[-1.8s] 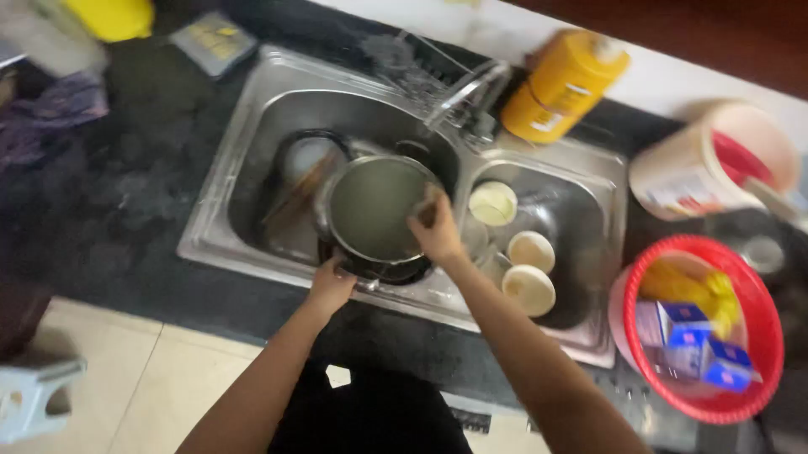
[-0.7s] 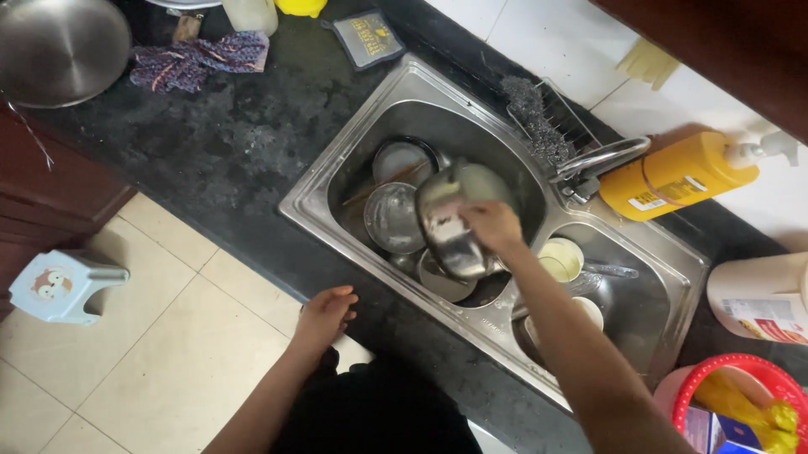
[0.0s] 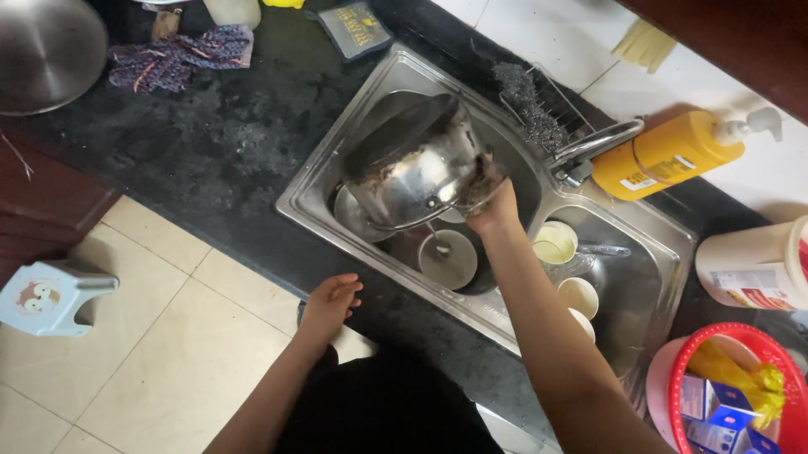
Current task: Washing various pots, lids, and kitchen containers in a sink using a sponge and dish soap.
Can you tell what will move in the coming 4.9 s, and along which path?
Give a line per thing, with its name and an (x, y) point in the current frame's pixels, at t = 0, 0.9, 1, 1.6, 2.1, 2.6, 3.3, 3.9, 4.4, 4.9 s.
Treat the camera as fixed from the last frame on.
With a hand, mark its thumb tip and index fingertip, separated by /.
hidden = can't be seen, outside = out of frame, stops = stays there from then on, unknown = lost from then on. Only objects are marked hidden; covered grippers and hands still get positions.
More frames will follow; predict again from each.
stainless steel pot: (414, 164) (507, 230) (511, 243) (514, 256) (514, 246) (508, 251) (516, 252) (523, 256) (518, 256) (529, 252)
brown scrubbing cloth: (481, 183) (480, 237) (477, 240) (501, 294) (430, 256) (526, 233) (541, 237) (528, 222) (481, 271) (442, 287)
left hand: (353, 287)/(356, 280) (442, 264)/(464, 201) (439, 263)/(471, 213) (443, 282)/(465, 240) (441, 275)/(473, 233) (445, 275)/(460, 237) (448, 279)/(477, 241) (463, 289)/(495, 246) (459, 290)/(488, 242) (469, 286)/(498, 243)
right hand: (486, 159)/(475, 153) (483, 219)/(479, 215) (479, 226)/(473, 226) (498, 309)/(491, 296) (430, 268)/(431, 253) (514, 249)/(508, 232) (560, 193)/(538, 186) (581, 225)/(549, 239) (485, 281)/(476, 265) (450, 289)/(445, 282)

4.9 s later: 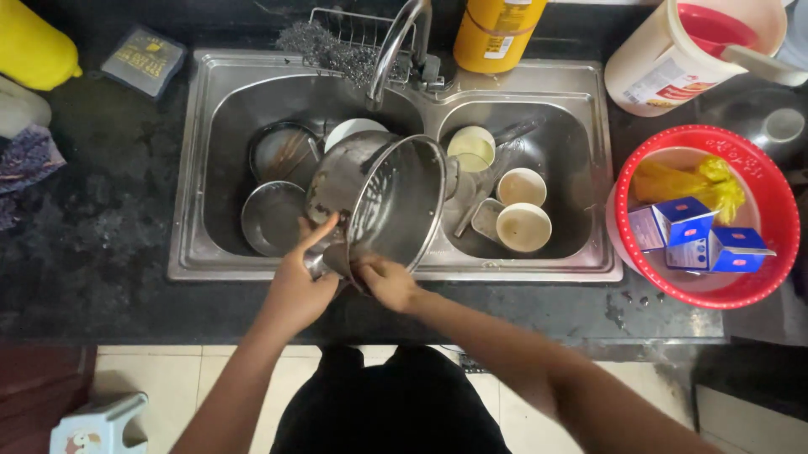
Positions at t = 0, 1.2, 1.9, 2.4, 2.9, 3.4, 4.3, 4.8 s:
stainless steel pot: (377, 204) (383, 205) (395, 207) (398, 195) (395, 190) (386, 188) (380, 189) (373, 186)
brown scrubbing cloth: (362, 269) (366, 246) (396, 170) (355, 194) (364, 204) (340, 231) (368, 201) (356, 221)
left hand: (336, 273)/(340, 215) (376, 149)/(387, 137) (371, 137)/(390, 137) (375, 135)/(399, 139) (365, 122)/(386, 122) (361, 125)/(379, 124) (357, 124)/(376, 118) (358, 123)/(372, 118)
right hand: (367, 268)/(366, 262) (381, 253)/(377, 244) (383, 185)/(394, 161) (335, 205)/(346, 180) (362, 197)/(371, 182) (338, 219)/(340, 212) (359, 199)/(381, 180) (349, 218)/(361, 201)

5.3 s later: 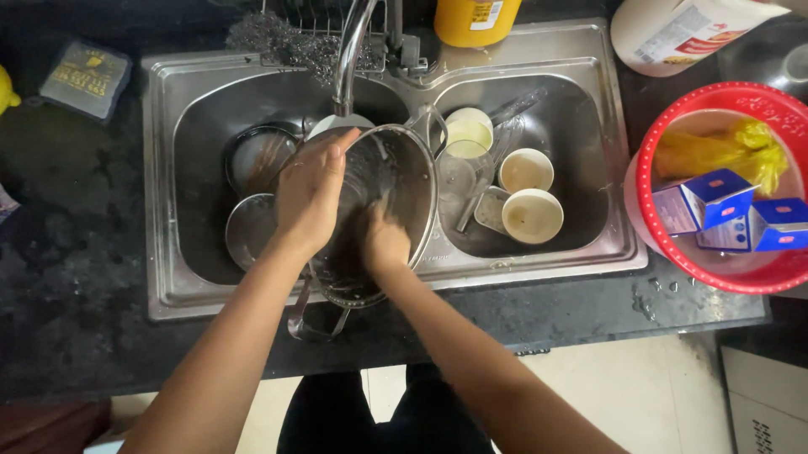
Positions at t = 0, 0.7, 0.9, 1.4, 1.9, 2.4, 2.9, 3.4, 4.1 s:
stainless steel pot: (362, 212) (351, 216) (354, 217) (341, 208) (343, 209) (332, 210) (338, 211) (330, 214) (327, 213)
brown scrubbing cloth: (369, 223) (376, 148) (337, 252) (379, 204) (379, 204) (364, 187) (351, 189) (362, 190) (345, 228)
faucet lever handle: (413, 58) (413, 58) (413, 58) (413, 76) (406, 74) (373, 81) stops
left hand: (338, 149)/(355, 133) (331, 142)/(351, 132) (347, 151)/(350, 128) (295, 175)/(301, 123) (299, 161)/(298, 127) (298, 159)/(289, 125) (276, 143)/(290, 131) (268, 140)/(289, 132) (237, 137)/(285, 133)
right hand: (358, 223)/(373, 208) (385, 144)/(376, 149) (334, 247)/(324, 230) (443, 79)/(441, 75) (414, 91)/(423, 75) (356, 185)/(360, 175) (344, 156)/(338, 162) (358, 180)/(347, 164) (325, 188)/(313, 195)

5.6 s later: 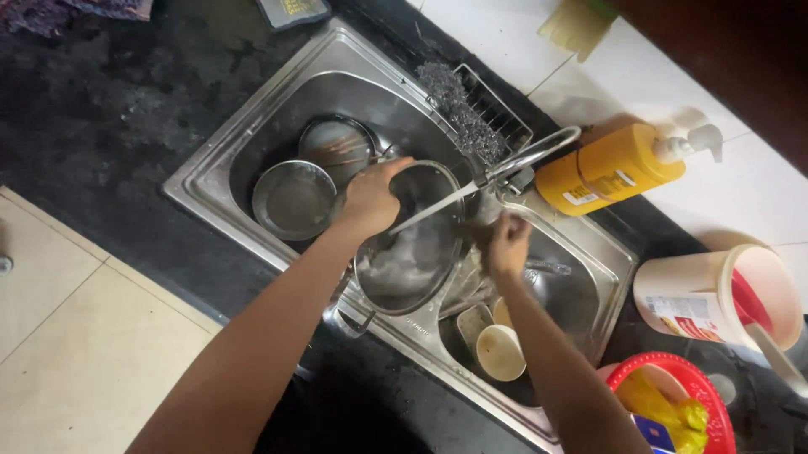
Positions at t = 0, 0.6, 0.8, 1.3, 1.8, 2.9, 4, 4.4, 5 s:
stainless steel pot: (404, 237) (404, 225) (350, 198) (335, 160) (407, 258) (433, 285) (433, 279) stops
brown scrubbing cloth: (482, 237) (498, 209) (477, 254) (483, 331) (479, 337) (467, 241) (381, 307) (507, 262) (494, 246)
left hand: (386, 197)/(409, 160) (377, 207)/(394, 157) (380, 188)/(405, 159) (372, 185)/(397, 171) (376, 216)/(421, 175) (511, 221)/(493, 231) (457, 193)/(470, 214) (454, 203)/(466, 219) (458, 198)/(453, 187)
right hand: (496, 219)/(506, 217) (525, 187)/(503, 185) (504, 239)/(482, 232) (496, 304)/(478, 296) (495, 304)/(467, 286) (435, 251)/(437, 231) (365, 273)/(396, 247) (481, 215)/(472, 210) (445, 233)/(449, 213)

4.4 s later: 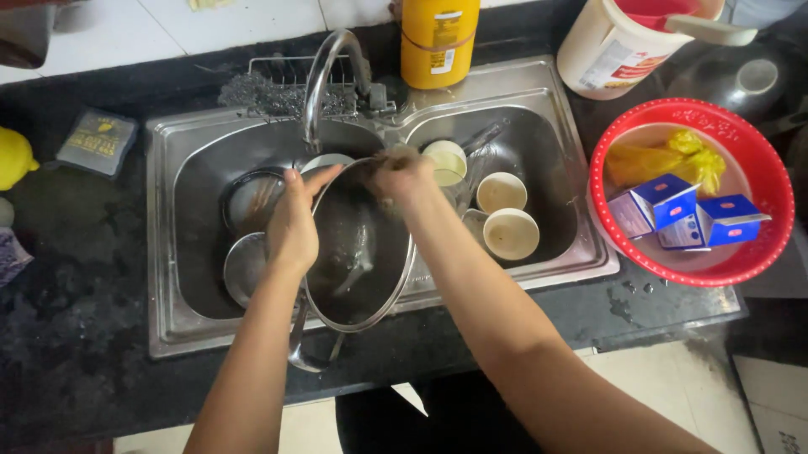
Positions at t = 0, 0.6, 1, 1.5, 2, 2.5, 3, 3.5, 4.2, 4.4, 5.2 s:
brown scrubbing cloth: (389, 172) (340, 176) (357, 183) (348, 290) (370, 188) (369, 261) (336, 235) (366, 223) (350, 176) (354, 206) (353, 216)
left hand: (288, 174)/(336, 170) (294, 166)/(310, 156) (294, 175)/(320, 160) (281, 177)/(313, 155) (292, 176)/(326, 168) (281, 171)/(327, 164) (282, 179)/(322, 166) (281, 176)/(318, 168) (297, 174)/(312, 164) (295, 173)/(307, 163) (310, 180)/(313, 167)
right hand: (365, 151)/(358, 154) (338, 195)/(334, 176) (351, 199)/(346, 177) (384, 333)/(357, 320) (415, 181)/(383, 162) (406, 319)/(384, 305) (359, 221)/(326, 180) (380, 232)/(385, 195) (329, 182)/(315, 186) (347, 186)/(338, 185) (340, 231)/(351, 210)

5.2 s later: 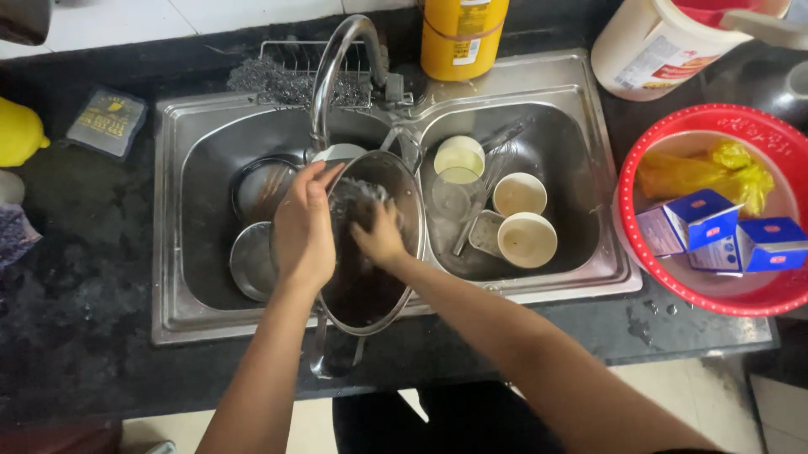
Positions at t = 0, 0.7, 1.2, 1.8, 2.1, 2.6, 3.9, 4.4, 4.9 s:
stainless steel pot: (359, 240) (355, 239) (356, 239) (356, 243) (330, 248) (274, 215) (306, 243) (317, 250) (291, 229)
brown scrubbing cloth: (364, 212) (355, 175) (363, 176) (502, 198) (486, 181) hidden hidden hidden hidden
faucet lever handle: (398, 93) (398, 93) (398, 93) (398, 93) (398, 93) (398, 93) (387, 105) (384, 116) (384, 116)
left hand: (317, 181)/(322, 163) (293, 181)/(309, 167) (305, 192)/(315, 171) (302, 230)/(309, 178) (288, 255)/(298, 212) (308, 274)/(324, 261) (296, 191)/(292, 147) (316, 214)/(297, 158) (263, 258)/(282, 214)
right hand: (349, 227)/(362, 204) (362, 216)/(342, 197) (354, 166)/(334, 166) (505, 172)/(497, 180) (506, 149)/(489, 155) (379, 149)/(358, 166) (381, 133)/(384, 119) (324, 150)/(332, 148) (363, 152)/(357, 146)

